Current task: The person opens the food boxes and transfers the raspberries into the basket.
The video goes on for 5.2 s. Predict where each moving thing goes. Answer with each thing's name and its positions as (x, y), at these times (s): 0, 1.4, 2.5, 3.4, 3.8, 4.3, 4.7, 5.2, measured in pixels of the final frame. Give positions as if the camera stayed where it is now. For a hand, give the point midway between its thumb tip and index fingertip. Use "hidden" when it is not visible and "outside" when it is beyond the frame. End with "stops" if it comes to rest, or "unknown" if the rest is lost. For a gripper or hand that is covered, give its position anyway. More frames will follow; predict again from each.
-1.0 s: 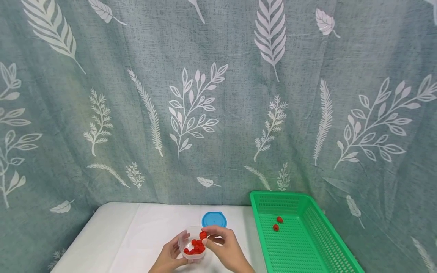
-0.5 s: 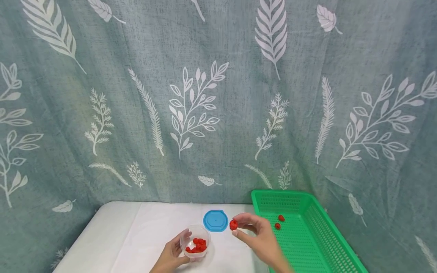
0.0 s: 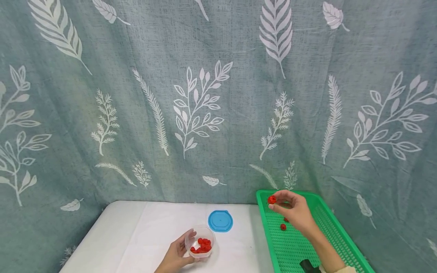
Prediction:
red raspberry: (272, 200) (278, 216) (268, 219) stops
right hand: (274, 200) (281, 214) (274, 184) (223, 207) (215, 225) (207, 231) (205, 234) (203, 239)

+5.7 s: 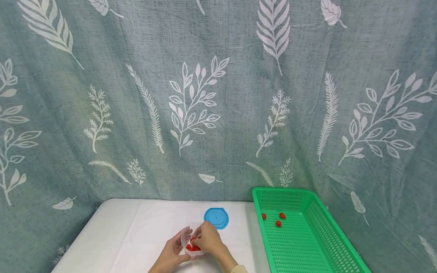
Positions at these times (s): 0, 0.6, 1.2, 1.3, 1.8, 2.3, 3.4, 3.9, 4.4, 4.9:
red raspberry: (193, 241) (191, 233) (195, 226) (196, 224) (201, 225) (212, 234) (270, 200) (274, 195) (274, 206) (274, 215)
right hand: (199, 237) (197, 231) (200, 224) (201, 222) (205, 220) (215, 228) (270, 198) (275, 193) (277, 203) (277, 212)

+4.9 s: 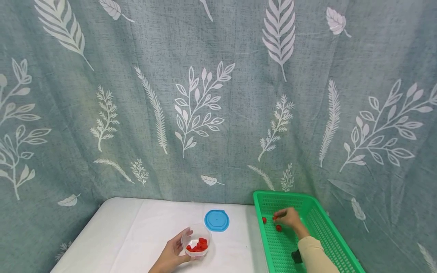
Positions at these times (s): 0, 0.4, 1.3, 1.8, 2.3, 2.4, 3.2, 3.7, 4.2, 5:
right hand: (278, 216) (277, 211) (251, 189) (215, 223) (202, 232) (201, 231) (200, 238) stops

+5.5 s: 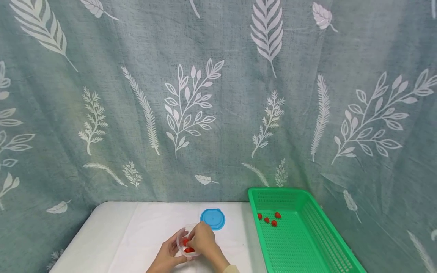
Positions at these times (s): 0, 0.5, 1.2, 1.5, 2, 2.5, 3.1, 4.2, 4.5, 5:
red raspberry: (186, 242) (184, 240) (186, 241) (185, 239) (186, 238) (189, 233) (198, 224) (237, 219) (259, 197) (274, 197)
right hand: (195, 238) (192, 238) (194, 238) (192, 236) (193, 235) (197, 230) (203, 221) (240, 216) (262, 196) (276, 195)

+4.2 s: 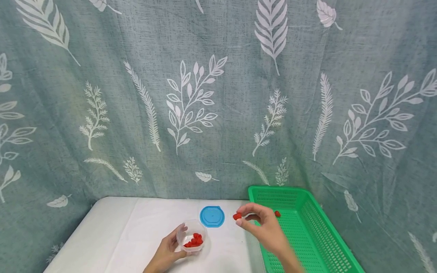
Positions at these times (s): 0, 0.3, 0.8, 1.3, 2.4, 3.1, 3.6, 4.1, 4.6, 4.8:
red raspberry: (238, 216) (260, 196) (275, 195) (277, 203) (285, 222) stops
right hand: (241, 213) (263, 195) (277, 194) (279, 201) (287, 218) (280, 206) (246, 218) (218, 234) (205, 228) (203, 227)

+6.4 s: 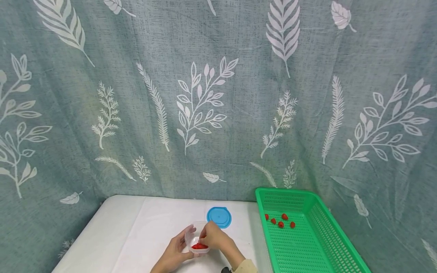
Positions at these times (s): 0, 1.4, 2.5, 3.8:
red raspberry: hidden (200, 237) (211, 211) (262, 199)
right hand: (205, 238) (205, 235) (216, 208) (265, 196)

